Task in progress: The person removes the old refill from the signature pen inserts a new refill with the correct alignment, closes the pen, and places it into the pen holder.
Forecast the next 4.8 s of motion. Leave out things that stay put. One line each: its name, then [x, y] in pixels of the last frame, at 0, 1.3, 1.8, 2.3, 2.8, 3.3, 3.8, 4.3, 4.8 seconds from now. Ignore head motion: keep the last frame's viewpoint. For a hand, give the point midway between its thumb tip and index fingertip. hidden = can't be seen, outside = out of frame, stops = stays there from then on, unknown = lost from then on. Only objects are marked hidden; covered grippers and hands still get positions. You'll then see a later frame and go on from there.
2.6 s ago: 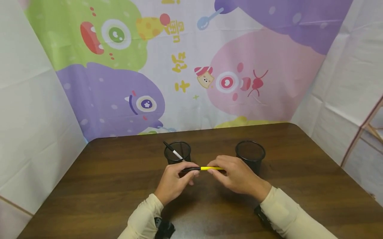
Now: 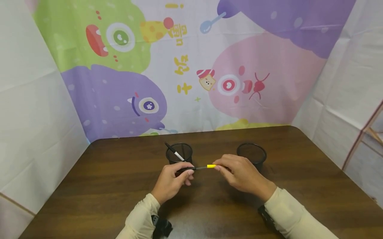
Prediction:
yellow pen barrel: [215, 166] [217, 164] [217, 166] [215, 173] [217, 182] [218, 189] [219, 191] [218, 192] [224, 191]
right hand: [211, 165] [214, 163] [213, 165] [212, 171] [213, 181] [216, 188] [216, 189] [215, 189] [211, 179]

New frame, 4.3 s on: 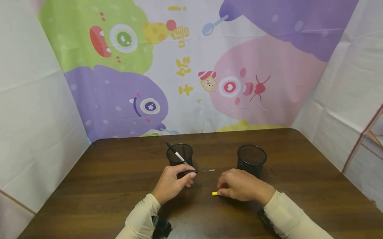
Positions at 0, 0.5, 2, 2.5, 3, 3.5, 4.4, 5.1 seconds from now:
right hand: [216, 190] [212, 180] [210, 174] [210, 175] [210, 175] [209, 175] [212, 174] [208, 175]

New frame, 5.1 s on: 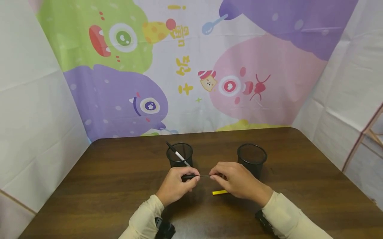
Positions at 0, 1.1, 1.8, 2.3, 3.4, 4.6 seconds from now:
thin pen refill: [205, 176] [206, 173] [210, 172] [210, 175] [212, 183] [214, 187]
right hand: [208, 175] [212, 171] [214, 170] [213, 172] [215, 178] [216, 182]

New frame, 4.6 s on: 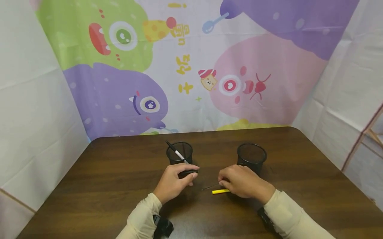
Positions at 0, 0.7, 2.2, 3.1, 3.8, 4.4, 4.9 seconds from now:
right hand: [216, 181] [217, 182] [216, 172] [222, 157] [230, 151] [238, 150] [242, 155]

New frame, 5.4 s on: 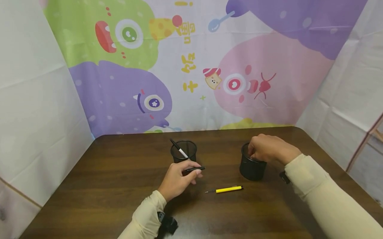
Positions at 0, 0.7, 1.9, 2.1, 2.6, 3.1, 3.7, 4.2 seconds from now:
right hand: [245, 156] [247, 158] [250, 158] [251, 158] [254, 158] [254, 159] [253, 158] [252, 155]

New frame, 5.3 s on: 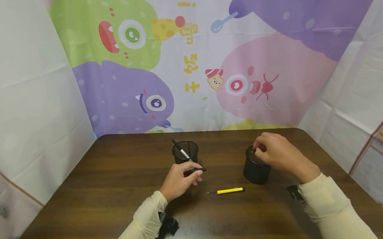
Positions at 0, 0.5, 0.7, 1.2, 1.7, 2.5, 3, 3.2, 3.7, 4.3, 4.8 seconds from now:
thin pen refill: [253, 151] [247, 156] [245, 159] [238, 158] [230, 163] [219, 171] [217, 171] [217, 172] [216, 172] [213, 171] [212, 172]
right hand: [251, 149] [243, 154] [240, 156] [233, 158] [227, 162] [217, 169] [214, 170] stops

